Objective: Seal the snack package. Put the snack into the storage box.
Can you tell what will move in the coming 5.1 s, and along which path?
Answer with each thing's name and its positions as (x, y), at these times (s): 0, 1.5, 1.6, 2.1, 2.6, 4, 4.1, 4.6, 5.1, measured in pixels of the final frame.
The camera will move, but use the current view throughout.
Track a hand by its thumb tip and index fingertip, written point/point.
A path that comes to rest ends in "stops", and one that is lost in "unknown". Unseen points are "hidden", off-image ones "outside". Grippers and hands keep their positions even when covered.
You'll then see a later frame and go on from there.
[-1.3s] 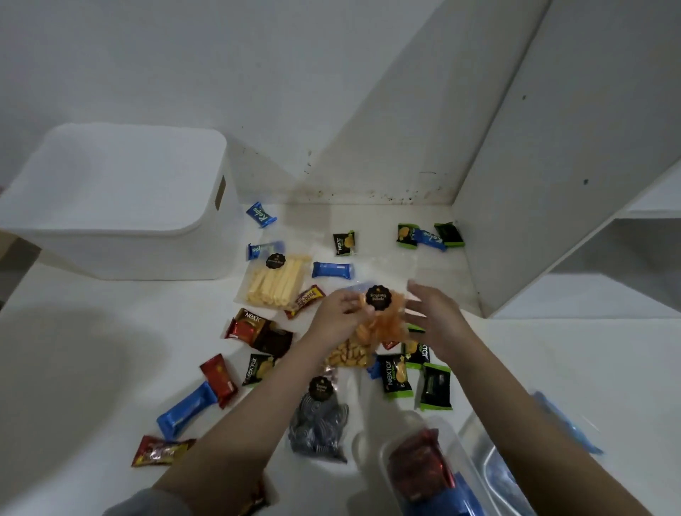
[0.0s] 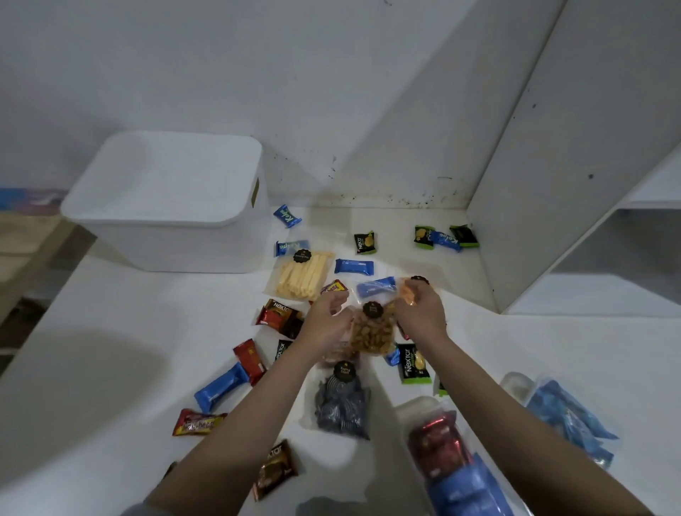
white box lid: (170, 177) (156, 178) (159, 178) (134, 147) (69, 286) (105, 372) stops
left hand: (352, 305)/(348, 291) (96, 176)/(89, 199) (96, 177)/(87, 200) (66, 172)/(59, 175) outside (172, 401)/(149, 390) (209, 411)/(188, 397) (299, 366)/(284, 357) (321, 273)/(274, 257)
right hand: (398, 299)/(404, 279) (225, 183)/(250, 198) (230, 182)/(254, 200) (215, 161)/(244, 175) (154, 309)/(189, 306) (247, 442)/(266, 421) (286, 458)/(300, 438) (373, 399)/(384, 383) (329, 378)/(375, 365)

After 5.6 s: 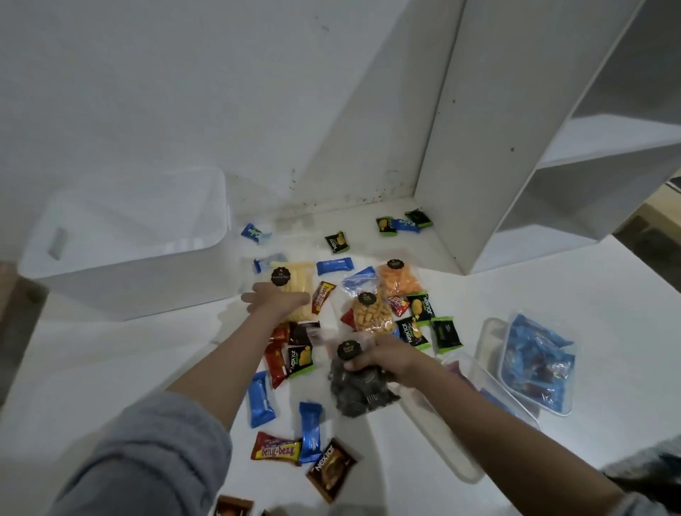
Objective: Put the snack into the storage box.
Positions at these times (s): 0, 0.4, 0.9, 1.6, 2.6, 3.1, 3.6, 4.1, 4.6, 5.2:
clear bag of golden nuts: (371, 313) (371, 313) (371, 313) (371, 313) (371, 313) (371, 313) (371, 313) (371, 313) (366, 311) (402, 309)
clear bag of yellow sticks: (292, 285) (265, 261) (154, 199) (207, 222) (209, 232) stops
clear bag of dark snacks: (360, 383) (355, 316) (273, 251) (249, 194) (180, 218) (190, 232) (193, 232) stops
left hand: (309, 296)/(257, 288) (285, 284)/(241, 268) (177, 222)/(133, 202) (201, 250)/(195, 216) (170, 206)/(177, 220) (188, 217)/(187, 226) (185, 204)/(190, 211) (312, 287)/(297, 280) (374, 249)/(356, 252) (391, 266)/(371, 262)
right hand: (346, 372)/(350, 361) (344, 297)/(352, 279) (285, 200)/(279, 211) (284, 156)/(270, 165) (185, 172)/(182, 184) (182, 189)/(199, 179) (240, 203)/(247, 192) (390, 264)/(393, 257) (373, 315)/(378, 309) (410, 318)/(414, 311)

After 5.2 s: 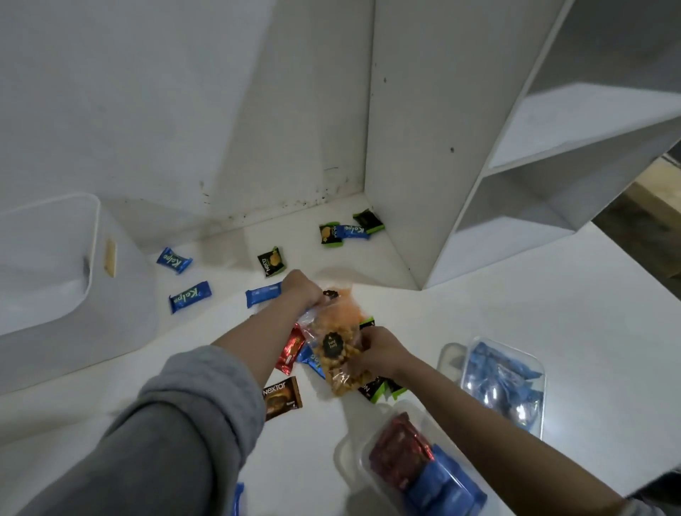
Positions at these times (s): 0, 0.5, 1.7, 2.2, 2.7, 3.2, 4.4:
clear bag of orange snacks: (338, 309) (277, 292) outside (74, 291) (37, 301) (49, 283) (49, 283)
clear bag of golden nuts: (338, 356) (337, 330) outside (20, 294) (9, 305) (9, 305) hidden
clear bag of dark snacks: (86, 280) (86, 280) (86, 280) (86, 280) (35, 296) outside outside
left hand: (329, 297)/(308, 292) (268, 281)/(264, 288) outside (43, 300)/(30, 277) (4, 296)/(2, 287) (59, 382)/(61, 351) (420, 466)/(392, 464)
right hand: (344, 374)/(353, 358) (331, 339)/(343, 305) (0, 245)/outside (29, 263)/(20, 267) (9, 266)/(22, 251) (129, 351)/(149, 323) (534, 442)/(522, 451)

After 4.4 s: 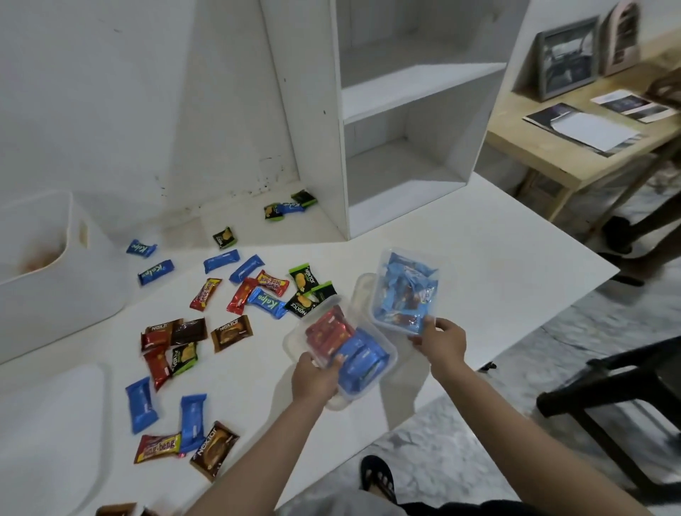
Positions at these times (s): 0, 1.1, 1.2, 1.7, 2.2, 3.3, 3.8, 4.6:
clear bag of golden nuts: hidden hidden hidden hidden hidden (30, 274) (44, 266) (44, 266)
clear tub of light blue snacks: (405, 291) (267, 314) (230, 307) outside outside outside outside outside
clear tub of red and blue snacks: (347, 347) (250, 348) (205, 346) outside outside hidden hidden hidden
bunch of blue, red and brown wrapped bars: (158, 447) (158, 447) (158, 447) (158, 447) (158, 447) (158, 447) (158, 447) (176, 403)
bunch of blue, brown and green snack packets: (204, 437) (204, 437) (204, 437) (204, 437) (204, 437) (204, 437) (204, 437) (255, 361)
left hand: (344, 352)/(327, 361) (233, 335)/(235, 341) (184, 327)/(191, 334) outside outside outside (71, 386)/(62, 364) (213, 405)/(171, 380)
right hand: (425, 316)/(418, 326) (281, 331)/(284, 342) (236, 323)/(242, 335) outside outside outside (129, 406)/(161, 356) (242, 371)/(252, 350)

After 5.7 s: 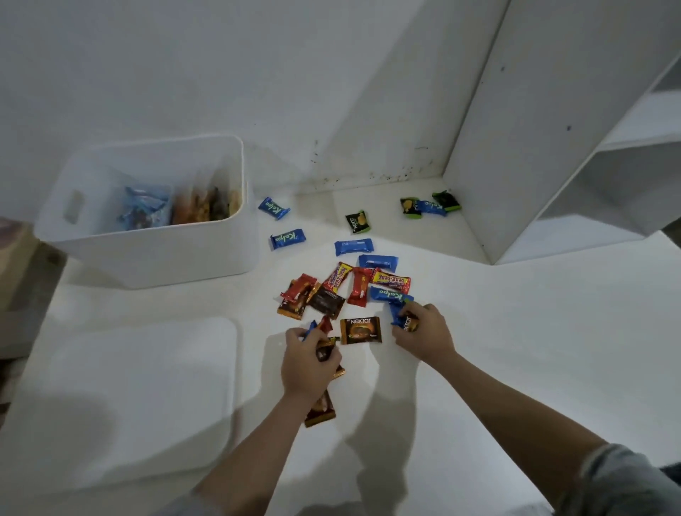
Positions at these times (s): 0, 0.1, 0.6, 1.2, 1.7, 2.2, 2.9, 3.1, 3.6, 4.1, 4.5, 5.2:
bunch of blue, red and brown wrapped bars: (322, 343) (313, 341) (154, 206) hidden hidden hidden hidden hidden hidden hidden hidden hidden
bunch of blue, brown and green snack packets: (405, 317) (393, 312) (192, 212) hidden hidden hidden hidden hidden hidden hidden hidden hidden
bunch of red and dark brown snack packets: (311, 298) (311, 298) (311, 298) (311, 298) (311, 298) (323, 287) (327, 282) (323, 294) (278, 305) (155, 167) hidden hidden
bunch of red, blue and brown snack packets: (381, 286) (381, 286) (381, 286) (381, 286) (381, 286) (378, 285) (378, 287) (378, 302) (362, 282) (226, 173) (200, 185) hidden
left hand: (336, 347)/(327, 337) (325, 342)/(316, 335) (155, 195)/(145, 207) (146, 199)/(151, 205) (261, 307)/(235, 281) (340, 299)/(326, 273) (346, 295)/(331, 284) (340, 312)/(325, 295) (283, 318)/(280, 292) (177, 177)/(154, 149) (165, 170)/(139, 152) (282, 257)/(276, 252)
right hand: (393, 329)/(399, 317) (384, 319)/(388, 314) (194, 184)/(208, 193) (231, 170)/(235, 176) (287, 399)/(300, 334) (360, 318)/(380, 266) (371, 312)/(370, 289) (379, 321)/(374, 299) (350, 289)/(359, 282) (213, 179)/(230, 170) (184, 153)/(202, 151) (301, 326)/(323, 298)

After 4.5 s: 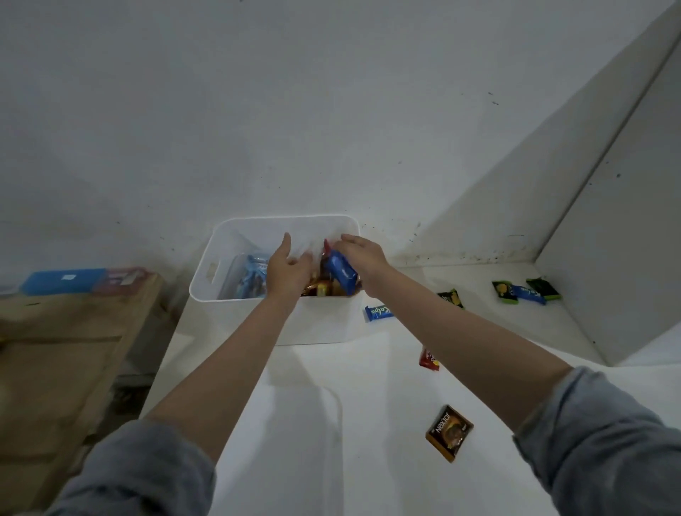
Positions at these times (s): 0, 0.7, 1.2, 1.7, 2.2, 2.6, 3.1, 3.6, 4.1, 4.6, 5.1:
bunch of blue and red-yellow wrapped bars: (444, 331) (444, 331) (444, 331) (424, 316) (437, 321) (446, 357) (393, 330) (296, 242) hidden hidden hidden
bunch of black-green and blue snack packets: (526, 291) (526, 291) (526, 291) (514, 289) (501, 311) (514, 348) (436, 299) (353, 223) hidden hidden hidden
black and green snack packet: (450, 299) (450, 299) (450, 299) (450, 299) (450, 299) (450, 299) (450, 299) (450, 299) (450, 299) (450, 299) (429, 287)
left hand: (306, 251)/(284, 233) (394, 339)/(387, 332) (442, 344)/(400, 321) (440, 324)/(390, 297) (430, 323)/(421, 319) (434, 363)/(433, 361) (380, 331)/(382, 327) (292, 237)/(288, 233) (305, 258)/(306, 283) (357, 358)/(307, 346) (366, 354)/(323, 352)
right hand: (330, 241)/(337, 237) (413, 415)/(423, 384) (483, 332)/(506, 311) (485, 299)/(502, 282) (494, 321)/(503, 309) (512, 347)/(517, 355) (441, 291)/(434, 307) (357, 212)/(350, 230) (348, 241)/(352, 240) (421, 310)/(434, 301) (398, 301)/(420, 281)

